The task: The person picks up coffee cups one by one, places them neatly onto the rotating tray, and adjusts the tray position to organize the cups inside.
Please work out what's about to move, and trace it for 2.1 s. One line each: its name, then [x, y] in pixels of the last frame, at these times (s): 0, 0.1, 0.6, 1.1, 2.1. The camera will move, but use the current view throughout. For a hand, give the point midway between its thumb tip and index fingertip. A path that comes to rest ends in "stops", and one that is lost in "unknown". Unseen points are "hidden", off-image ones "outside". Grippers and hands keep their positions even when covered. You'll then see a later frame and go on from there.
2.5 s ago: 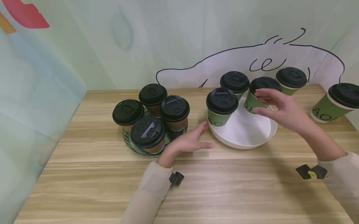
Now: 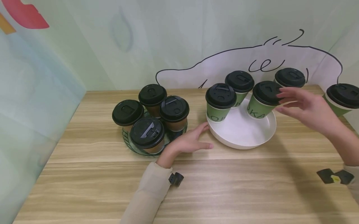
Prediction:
right hand: [269, 100] [270, 100] [275, 100] [281, 100] [299, 93]

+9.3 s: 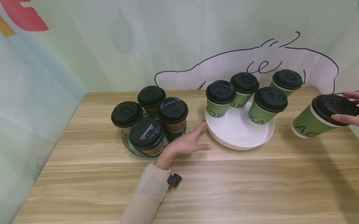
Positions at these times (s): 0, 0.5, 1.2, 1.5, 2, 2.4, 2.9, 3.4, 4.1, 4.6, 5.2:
green paper cup with black lid: hidden [318, 118] [308, 121] [302, 122] [290, 122] [278, 122] [263, 120] [251, 120] [238, 121] [235, 122] [231, 121]
green paper cup with black lid: [266, 106] [266, 106] [266, 106] [266, 106] [266, 105] [264, 102] [268, 94] [270, 95] [271, 102] stops

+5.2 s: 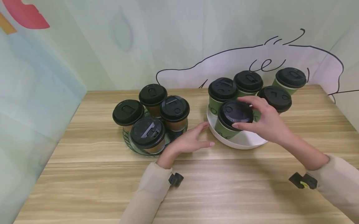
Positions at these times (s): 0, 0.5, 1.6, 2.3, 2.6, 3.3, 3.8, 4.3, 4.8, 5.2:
green paper cup with black lid: [233, 119] [232, 118] [231, 118] [231, 118] [231, 118] [230, 118] [227, 115] [224, 112] [223, 110] [222, 108]
green paper cup with black lid: [222, 95] [221, 94] [221, 94] [221, 94] [221, 94] [222, 93] [224, 90] [226, 87] [229, 85] [231, 84]
green paper cup with black lid: [247, 86] [247, 86] [247, 86] [247, 86] [247, 87] [248, 88] [250, 89] [254, 90] [256, 91] [259, 92]
green paper cup with black lid: [274, 102] [272, 103] [272, 103] [272, 103] [270, 105] [270, 106] [270, 109] [271, 112] [271, 114] [271, 116]
right hand: [229, 113] [227, 112] [226, 112] [239, 110] [250, 106] [264, 97] [271, 93] [278, 91] [283, 92] [286, 91]

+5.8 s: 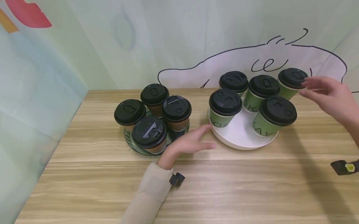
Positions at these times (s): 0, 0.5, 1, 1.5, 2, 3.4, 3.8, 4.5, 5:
green paper cup with black lid: [291, 84] [291, 84] [291, 84] [291, 84] [291, 84] [291, 85] [293, 87] [293, 88] [294, 91]
right hand: [293, 87] [296, 80] [299, 75] [296, 74] [290, 75] [289, 75] [292, 76] [292, 78] [294, 81]

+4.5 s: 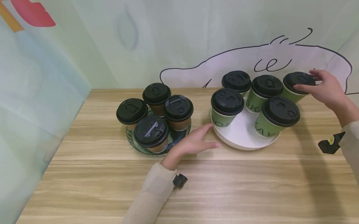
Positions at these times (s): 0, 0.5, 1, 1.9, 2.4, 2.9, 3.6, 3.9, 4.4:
green paper cup with black lid: [296, 88] [298, 91] [305, 95] [322, 109] [321, 119] [319, 131] [288, 138] [273, 134] [260, 129]
right hand: [295, 78] [298, 81] [307, 84] [326, 94] unknown

